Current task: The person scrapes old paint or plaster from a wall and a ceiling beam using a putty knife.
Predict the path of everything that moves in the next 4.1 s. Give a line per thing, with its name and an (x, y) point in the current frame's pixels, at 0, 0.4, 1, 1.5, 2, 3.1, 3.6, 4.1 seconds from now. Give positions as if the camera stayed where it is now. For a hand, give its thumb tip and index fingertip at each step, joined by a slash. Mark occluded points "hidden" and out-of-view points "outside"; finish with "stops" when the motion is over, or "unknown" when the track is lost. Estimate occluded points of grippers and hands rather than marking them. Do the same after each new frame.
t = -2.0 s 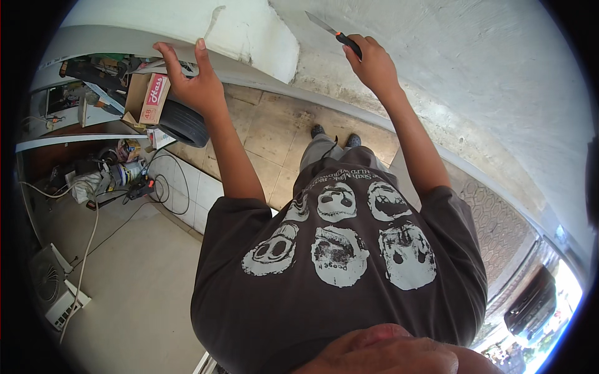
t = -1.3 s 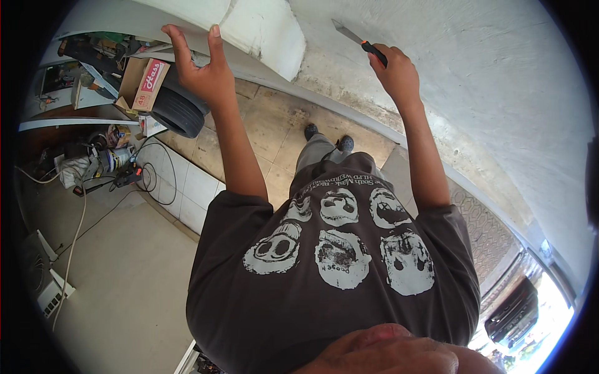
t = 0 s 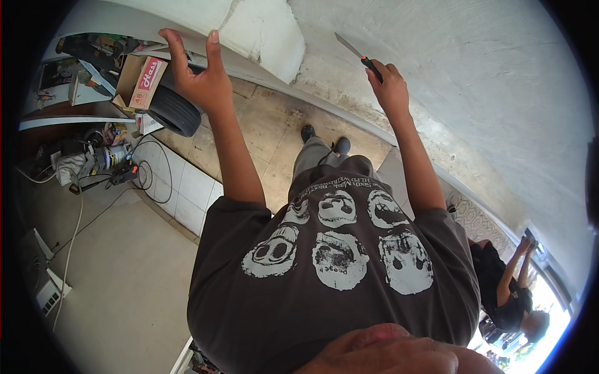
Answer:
putty knife with black and orange handle: (363, 59) (363, 57) (340, 51) (351, 57) (358, 74) (471, 139) (375, 153) (485, 189)
left hand: (219, 34)/(169, 31) (216, 34)/(165, 32) (214, 36)/(165, 33) (204, 36)/(161, 36) (200, 35)/(156, 33) (219, 95)/(211, 74) (225, 136)/(231, 126) (279, 123)/(289, 118)
right hand: (367, 69)/(371, 61) (368, 67)/(372, 59) (346, 64)/(351, 59) (357, 70)/(361, 65) (364, 85)/(367, 79) (462, 132)/(461, 134) (374, 176)/(382, 167) (487, 219)/(487, 205)

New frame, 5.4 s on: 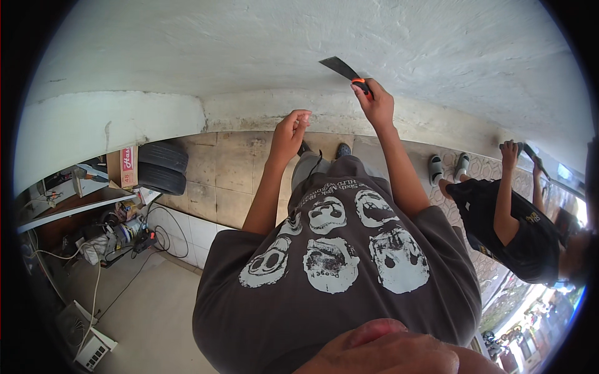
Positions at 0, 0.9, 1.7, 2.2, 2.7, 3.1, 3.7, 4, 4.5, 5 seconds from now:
putty knife with black and orange handle: (356, 79) (387, 92) (387, 76) (391, 81) (385, 82) (380, 82) (382, 73) (381, 95) (342, 60) (335, 66)
left hand: (308, 118)/(309, 114) (315, 102)/(303, 90) (353, 68)/(279, 57) (353, 69)/(278, 58) (345, 78)/(272, 62) (295, 100)/(257, 88) (275, 104)/(264, 91) (265, 112)/(258, 100) (263, 121)/(260, 111) (258, 131)/(257, 120)
right hand: (356, 92)/(365, 90) (404, 107)/(414, 94) (405, 92)/(415, 83) (408, 96)/(418, 90) (400, 98)/(412, 90) (395, 95)/(406, 89) (413, 96)/(441, 72) (378, 73)/(387, 70) (349, 35)/(354, 47) (333, 45)/(345, 57)

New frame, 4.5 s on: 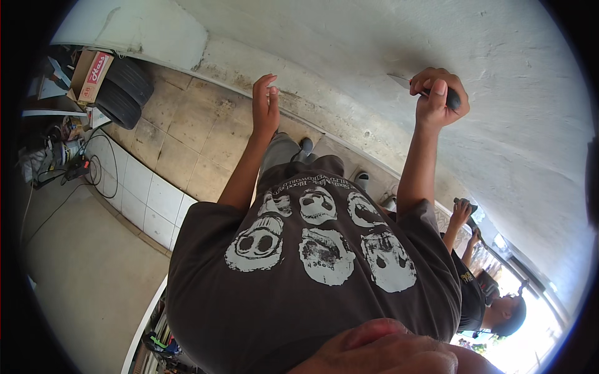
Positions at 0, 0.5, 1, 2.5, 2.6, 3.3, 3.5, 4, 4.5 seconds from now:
putty knife with black and orange handle: (416, 87) (404, 86) (401, 93) (386, 114) (383, 122) (369, 150) (377, 133) (371, 129) (288, 95)
left hand: (274, 88)/(275, 76) (264, 95)/(265, 84) (266, 95)/(266, 84) (299, 102)/(295, 89) (302, 102)/(298, 89) (325, 92)/(327, 89) (323, 99)/(325, 96) (301, 105)/(304, 102) (394, 197)/(409, 160)
right hand: (441, 76)/(428, 82) (420, 73)/(412, 83) (421, 91)/(412, 93) (387, 106)/(389, 107) (378, 115)/(383, 111) (366, 159)/(368, 158) (375, 138)/(380, 144) (369, 129)/(377, 133) (315, 126)/(316, 120)

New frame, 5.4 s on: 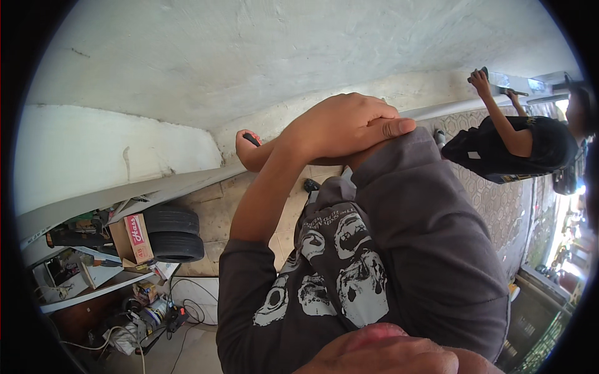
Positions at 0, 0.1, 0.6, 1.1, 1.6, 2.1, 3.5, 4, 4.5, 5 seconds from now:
putty knife with black and orange handle: (251, 139) (257, 133) (335, 125) (379, 64) (379, 73) (364, 76) (368, 77) (374, 78) (372, 75) (384, 91)
left hand: (411, 125)/(388, 135) (412, 139)/(404, 130) (346, 151)/(343, 146) (372, 103)/(366, 104) (366, 116)/(362, 118) (364, 117)/(360, 119) (352, 121)/(348, 123) (352, 120)/(349, 120) (352, 124)/(349, 124) (343, 127)/(342, 127)
right hand: (287, 157)/(287, 151) (287, 159)/(287, 153) (340, 128)/(341, 124) (381, 67)/(388, 66) (379, 76)/(386, 74) (369, 79)/(376, 79) (369, 80)/(376, 79) (372, 81)/(380, 80) (370, 78)/(378, 77) (398, 93)/(391, 82)

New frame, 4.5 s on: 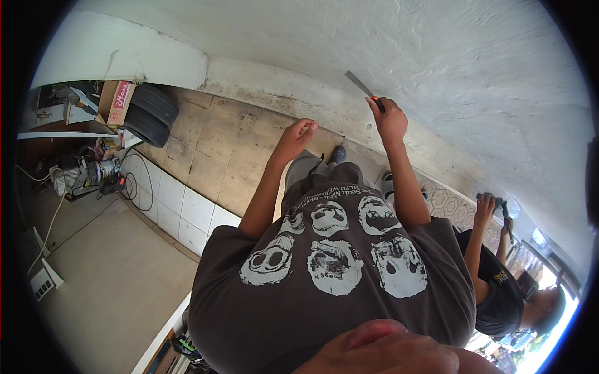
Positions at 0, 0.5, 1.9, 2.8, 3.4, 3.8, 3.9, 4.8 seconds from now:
putty knife with black and orange handle: (373, 97) (362, 119) (350, 35) (339, 39) (351, 42) (327, 35) (324, 42) (341, 38)
left hand: (315, 127)/(316, 125) (305, 123)/(308, 122) (277, 84)/(284, 86) (272, 82)/(279, 86) (268, 80)/(276, 83) (271, 78)/(278, 82) stops
right hand: (366, 98)/(378, 103) (373, 132)/(378, 116) (416, 5)/(388, 34) (392, 40)/(373, 58) (412, 71)/(384, 73) (383, 38)/(360, 56) (368, 49)/(352, 65) (397, 48)/(372, 55)

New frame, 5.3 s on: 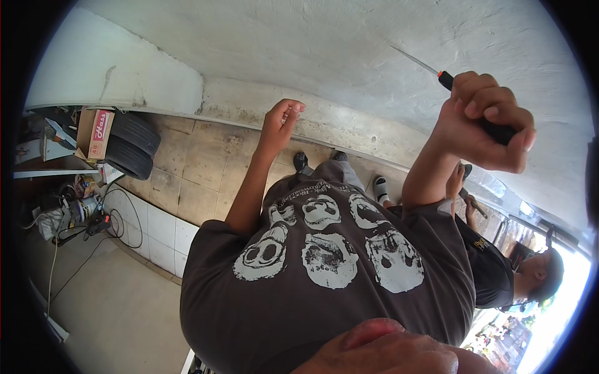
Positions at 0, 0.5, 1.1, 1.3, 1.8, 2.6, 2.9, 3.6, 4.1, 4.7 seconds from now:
putty knife with black and orange handle: (443, 77) (441, 70) (387, 132) (413, 74) (479, 67) hidden hidden outside outside outside
left hand: (298, 106)/(302, 108) (293, 106)/(297, 107) (285, 57)/(273, 39) (243, 37)/(224, 13) outside outside outside (317, 21)/outside stops
right hand: (517, 129)/(482, 107) (517, 132)/(483, 108) (386, 134)/(389, 106) (448, 111)/(455, 94) (469, 90)/(490, 77) unknown

